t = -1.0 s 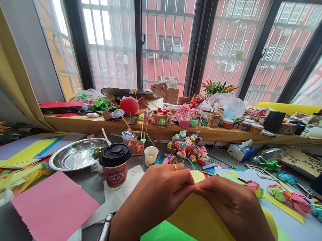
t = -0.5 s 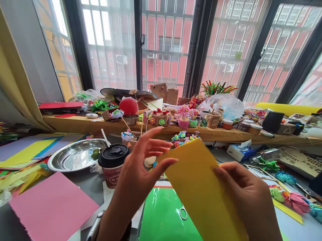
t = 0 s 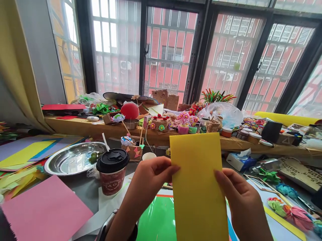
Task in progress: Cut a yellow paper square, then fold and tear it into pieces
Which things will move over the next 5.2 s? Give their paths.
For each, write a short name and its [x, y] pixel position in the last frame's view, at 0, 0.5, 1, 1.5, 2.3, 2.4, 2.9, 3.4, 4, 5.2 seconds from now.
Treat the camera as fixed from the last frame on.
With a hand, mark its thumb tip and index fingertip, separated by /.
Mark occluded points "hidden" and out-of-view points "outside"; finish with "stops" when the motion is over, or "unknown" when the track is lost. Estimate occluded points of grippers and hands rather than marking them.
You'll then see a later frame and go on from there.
folded yellow paper: [199, 193] [197, 178] [193, 163] [201, 153] [188, 140] [188, 140] [191, 146] [204, 151] [219, 151] [218, 161]
left hand: [181, 167]/[182, 172] [182, 174]/[181, 178] [179, 168]/[178, 172] [184, 182]/[183, 185] [173, 172]/[170, 177] [171, 170]/[169, 175] [171, 167]/[172, 167] [175, 170]/[176, 174] [187, 161]/[185, 155] [191, 177]/[187, 179]
right hand: [215, 171]/[213, 175] [212, 172]/[210, 177] [200, 180]/[198, 177] [206, 174]/[204, 171] [202, 177]/[204, 181] [200, 175]/[202, 180] [199, 175]/[197, 179] [202, 172]/[200, 173] [209, 168]/[207, 168] [243, 167]/[245, 164]

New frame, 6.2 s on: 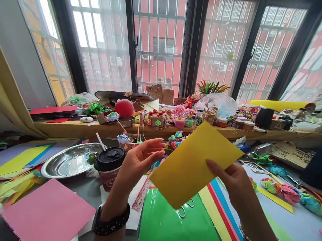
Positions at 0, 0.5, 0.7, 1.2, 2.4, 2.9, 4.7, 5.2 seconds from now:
folded yellow paper: [194, 163] [186, 193] [193, 196] [202, 201] [188, 193] [183, 193] stops
left hand: [164, 151]/[163, 142] [174, 159]/[174, 163] [176, 165]/[174, 171] [178, 173]/[179, 178] [178, 175]/[179, 179] [176, 180]/[177, 185] [164, 176]/[168, 185] [164, 177]/[168, 186]
right hand: [208, 162]/[204, 160] [201, 168]/[197, 165] [206, 164]/[202, 164] [203, 168]/[198, 173] [193, 177]/[186, 179] [191, 181]/[183, 186] unknown

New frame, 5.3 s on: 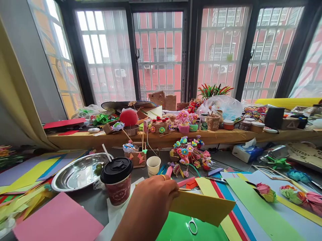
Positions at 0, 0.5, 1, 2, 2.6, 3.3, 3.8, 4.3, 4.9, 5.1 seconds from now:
folded yellow paper: [194, 206] [187, 201] [186, 205] [167, 201] [183, 209] [182, 206] [192, 215] [192, 214] [186, 203] [177, 198]
left hand: [171, 189]/[176, 199] [171, 189]/[177, 200] [177, 190]/[181, 198] [166, 187]/[169, 196] [175, 195]/[177, 203] [170, 193]/[172, 202] [174, 196]/[178, 206] [173, 192]/[175, 201] [170, 190]/[175, 198] [156, 185]/[160, 194]

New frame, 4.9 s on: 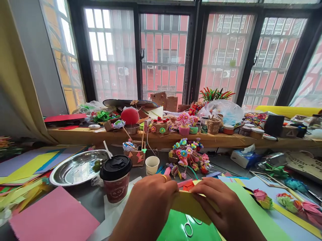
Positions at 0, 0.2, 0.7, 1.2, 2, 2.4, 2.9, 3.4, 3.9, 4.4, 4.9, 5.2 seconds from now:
folded yellow paper: [185, 204] [176, 198] [186, 208] [189, 204] [186, 210] [177, 201] [170, 210] [166, 186] [176, 192] [184, 200] [189, 208] [191, 213]
left hand: [169, 190]/[174, 198] [156, 184]/[159, 193] [176, 193]/[179, 204] [143, 181]/[148, 187] [176, 194]/[181, 207] [157, 188]/[163, 198] [173, 191]/[175, 202] [163, 166]/[164, 169] [171, 160]/[169, 165] [183, 177]/[181, 164] [187, 180]/[185, 169] [193, 183]/[187, 171]
right hand: [198, 194]/[191, 198] [203, 189]/[197, 192] [194, 199]/[187, 195] [201, 191]/[197, 199] [193, 199]/[185, 205] [201, 193]/[193, 196] [200, 195]/[192, 198] [218, 173]/[212, 170] [209, 174]/[206, 175] [212, 179]/[209, 188] [211, 181]/[212, 195] [209, 189]/[205, 194]

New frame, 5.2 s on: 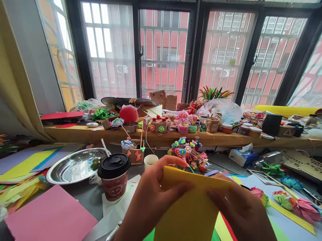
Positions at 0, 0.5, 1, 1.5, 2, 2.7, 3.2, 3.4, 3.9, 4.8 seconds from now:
folded yellow paper: [189, 211] [192, 208] [185, 208] [182, 200] [180, 204] [181, 210] [187, 191] [191, 185] [187, 188] [179, 197]
left hand: [191, 180]/[186, 169] [172, 174]/[161, 160] [179, 179]/[178, 173] [182, 177]/[184, 183] [181, 186]/[187, 193] [177, 190]/[177, 196] [152, 176]/[152, 182] [141, 172]/[143, 176] [178, 177]/[181, 174] [162, 181]/[171, 189]
right hand: [207, 186]/[203, 192] [212, 189]/[205, 192] [210, 188]/[202, 190] [208, 187]/[206, 192] [202, 195]/[201, 201] [212, 187]/[209, 194] [227, 173]/[224, 172] [229, 170]/[227, 169] [217, 175]/[214, 179] [204, 189]/[196, 194]

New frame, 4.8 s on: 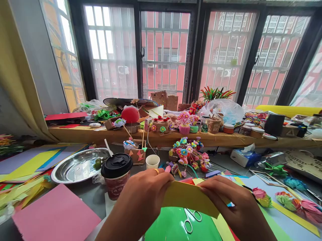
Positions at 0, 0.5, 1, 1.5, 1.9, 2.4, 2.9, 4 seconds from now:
folded yellow paper: [181, 196] [183, 191] [181, 192] [189, 199] [168, 194] [190, 201] [197, 176] [176, 191]
left hand: [165, 181]/[173, 189] [146, 175]/[154, 178] [132, 173]/[140, 176] [182, 188]/[187, 193] [164, 181]/[169, 188] [181, 190]/[185, 200] [132, 168]/[135, 164] [169, 181]/[172, 186]
right hand: [206, 189]/[198, 193] [211, 185]/[205, 188] [210, 183]/[204, 186] [204, 191]/[195, 195] [212, 183]/[204, 182] [200, 194]/[193, 197] [215, 178]/[211, 176] [192, 186]/[187, 179]

